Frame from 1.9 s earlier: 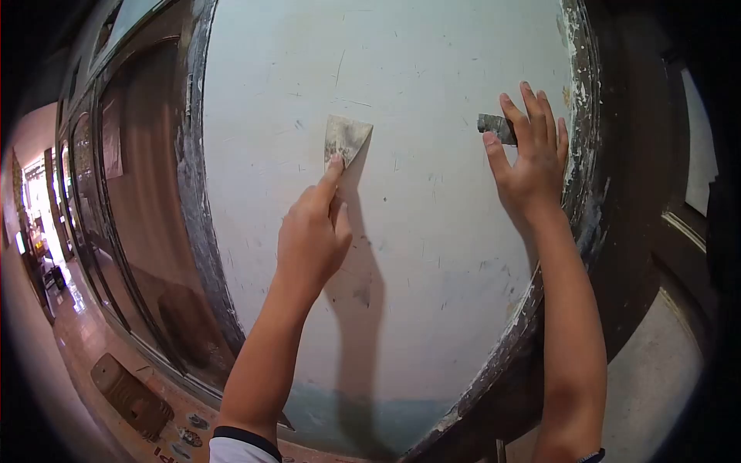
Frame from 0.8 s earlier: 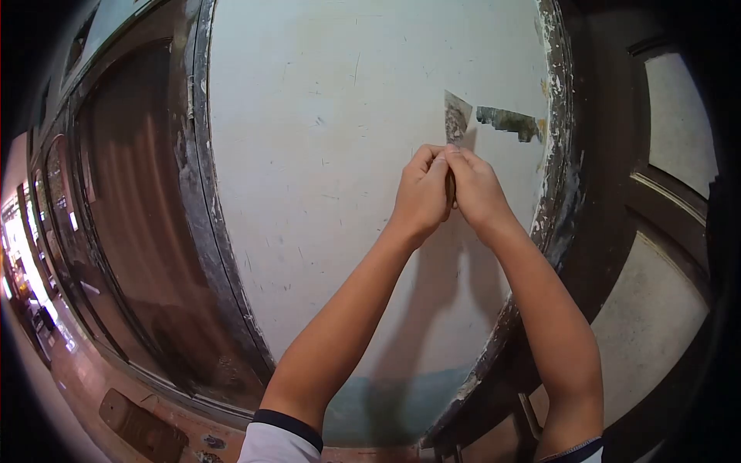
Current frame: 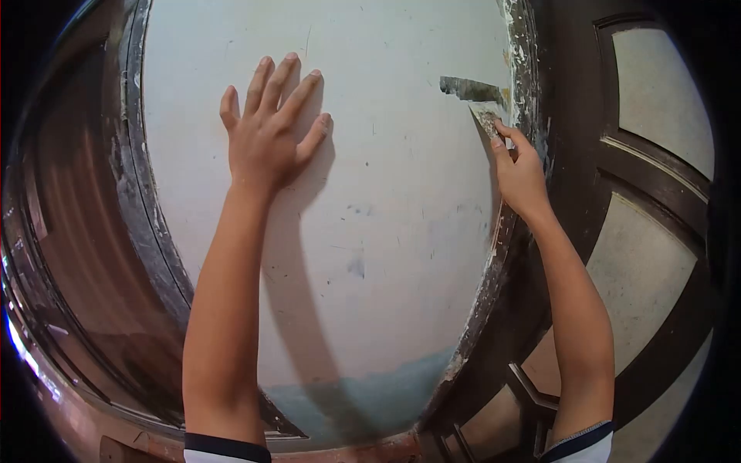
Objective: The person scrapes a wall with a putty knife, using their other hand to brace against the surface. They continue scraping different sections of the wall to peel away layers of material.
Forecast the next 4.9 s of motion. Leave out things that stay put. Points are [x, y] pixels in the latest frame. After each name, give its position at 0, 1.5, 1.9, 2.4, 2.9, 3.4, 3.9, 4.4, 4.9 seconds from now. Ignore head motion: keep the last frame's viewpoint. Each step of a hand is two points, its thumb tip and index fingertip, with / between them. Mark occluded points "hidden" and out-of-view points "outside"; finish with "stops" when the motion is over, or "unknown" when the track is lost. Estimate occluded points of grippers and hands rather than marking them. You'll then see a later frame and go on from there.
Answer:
putty knife with yellow handle: [496, 132] [494, 127] [494, 127] [491, 121] [492, 121] [490, 123] [486, 115] stops

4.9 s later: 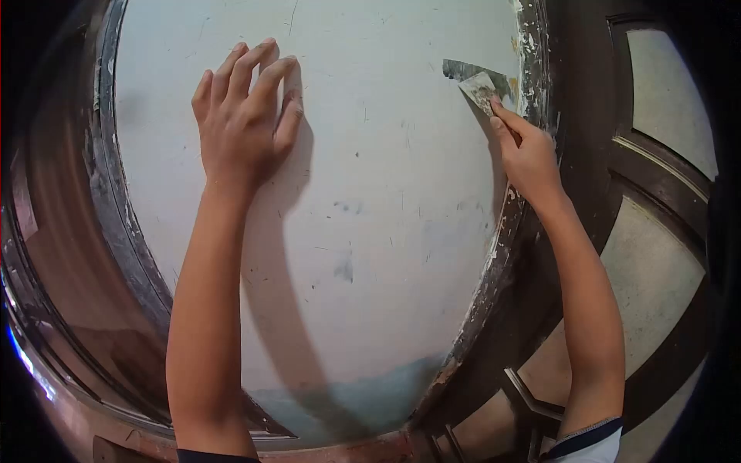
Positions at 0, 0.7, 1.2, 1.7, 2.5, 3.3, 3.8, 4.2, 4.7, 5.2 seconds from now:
putty knife with yellow handle: [490, 105] [484, 106] [481, 111] [475, 108] [471, 105] [466, 100] [467, 99] [484, 109] [465, 101] [463, 98]
right hand: [496, 120]/[493, 105] [491, 116]/[487, 102] [484, 122]/[483, 114] [478, 118]/[475, 107] [470, 115]/[473, 107] [462, 107]/[466, 103] [463, 101]/[466, 99] [482, 115]/[482, 111] [464, 106]/[465, 104] [458, 99]/[462, 101]

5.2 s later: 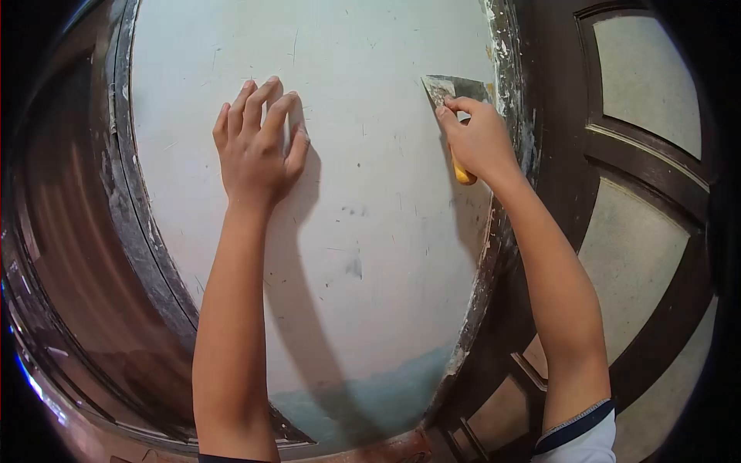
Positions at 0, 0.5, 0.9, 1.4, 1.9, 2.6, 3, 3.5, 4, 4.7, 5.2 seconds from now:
left hand: [292, 127]/[294, 97] [291, 129]/[293, 95] [288, 141]/[288, 102] [289, 142]/[288, 105] [289, 141]/[288, 106] [289, 141]/[286, 108] [287, 144]/[284, 107] stops
right hand: [441, 110]/[445, 110] [444, 110]/[446, 106] [444, 114]/[443, 109] [443, 115]/[441, 119] [446, 113]/[444, 123] [438, 113]/[439, 124] [436, 109]/[437, 120] [454, 107]/[451, 103] [451, 117]/[450, 111] stops

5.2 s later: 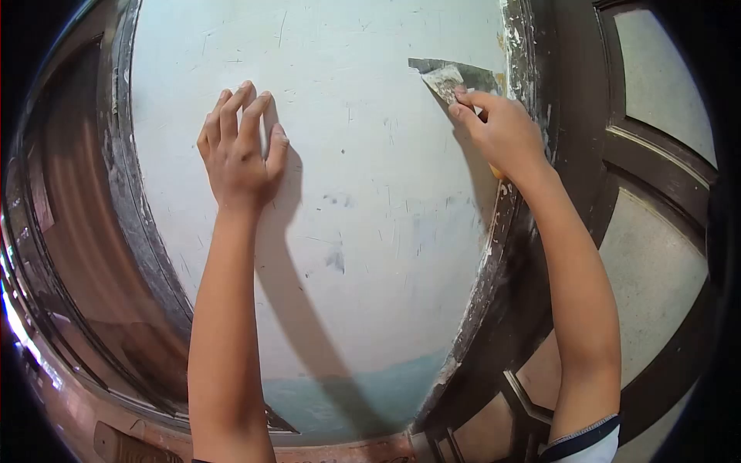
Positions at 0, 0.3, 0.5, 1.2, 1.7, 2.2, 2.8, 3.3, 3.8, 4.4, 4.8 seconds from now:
putty knife with yellow handle: [455, 97] [455, 102] [453, 101] [448, 101] [443, 104] [438, 97] [434, 99] [432, 96] stops
left hand: [271, 131]/[268, 96] [271, 131]/[268, 97] [271, 131]/[268, 96] [272, 132]/[270, 97] [274, 134]/[266, 95] [277, 138]/[266, 85] [283, 108]/[270, 57] [275, 107]/[266, 60] unknown
right hand: [456, 109]/[460, 102] [456, 111]/[461, 104] [454, 107]/[460, 98] [447, 109]/[451, 103] [440, 112]/[446, 109] [431, 105]/[441, 101] [426, 103]/[438, 101] [421, 98]/[434, 100] stops

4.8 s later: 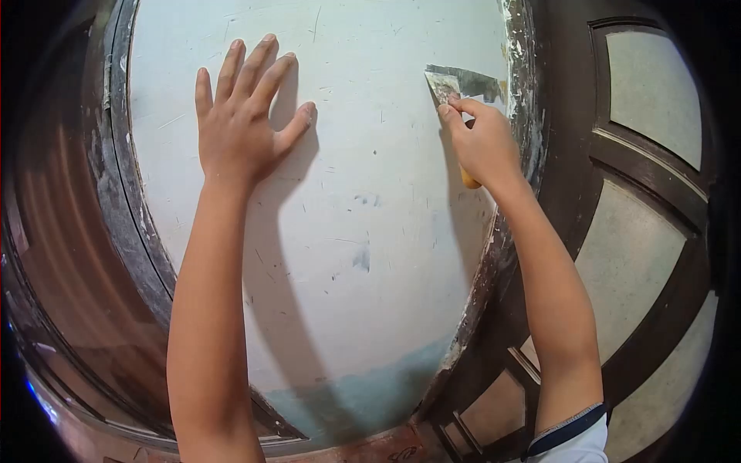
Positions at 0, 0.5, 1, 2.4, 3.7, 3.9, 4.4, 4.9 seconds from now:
right hand: [445, 108]/[450, 106] [443, 103]/[448, 101] [443, 101]/[447, 101] [438, 105]/[443, 103] [435, 106]/[439, 104] stops

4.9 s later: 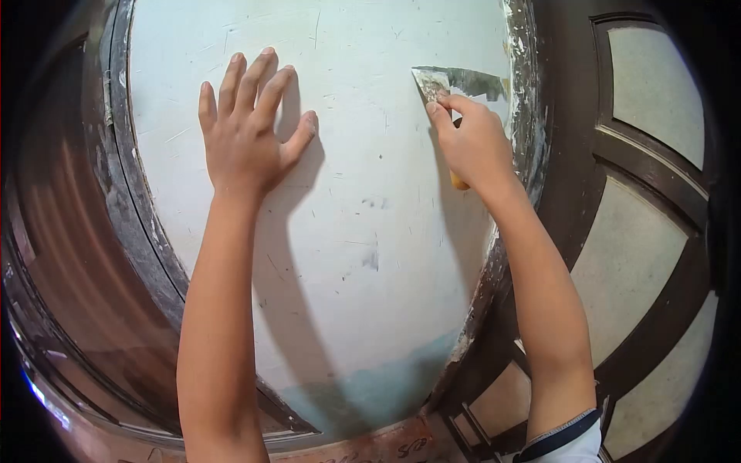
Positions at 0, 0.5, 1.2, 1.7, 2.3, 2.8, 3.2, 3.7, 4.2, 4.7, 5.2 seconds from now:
putty knife with yellow handle: [438, 101] [436, 100] [484, 106] [485, 108] [484, 105] [482, 105] [483, 110] [481, 110] [477, 109] [473, 112] [471, 112]
left hand: [304, 114]/[291, 70] [302, 111]/[289, 69] [299, 114]/[287, 72] [295, 114]/[283, 70] [310, 123]/[283, 69] [299, 118]/[279, 71] stops
right hand: [435, 106]/[438, 106] [436, 105]/[436, 115] [491, 119]/[488, 98] [494, 124]/[483, 98] [491, 118]/[478, 98] [488, 122]/[479, 108] [485, 123]/[488, 122] [482, 121]/[485, 120] [480, 121]/[482, 120] [478, 124]/[479, 127] [474, 123]/[476, 127]

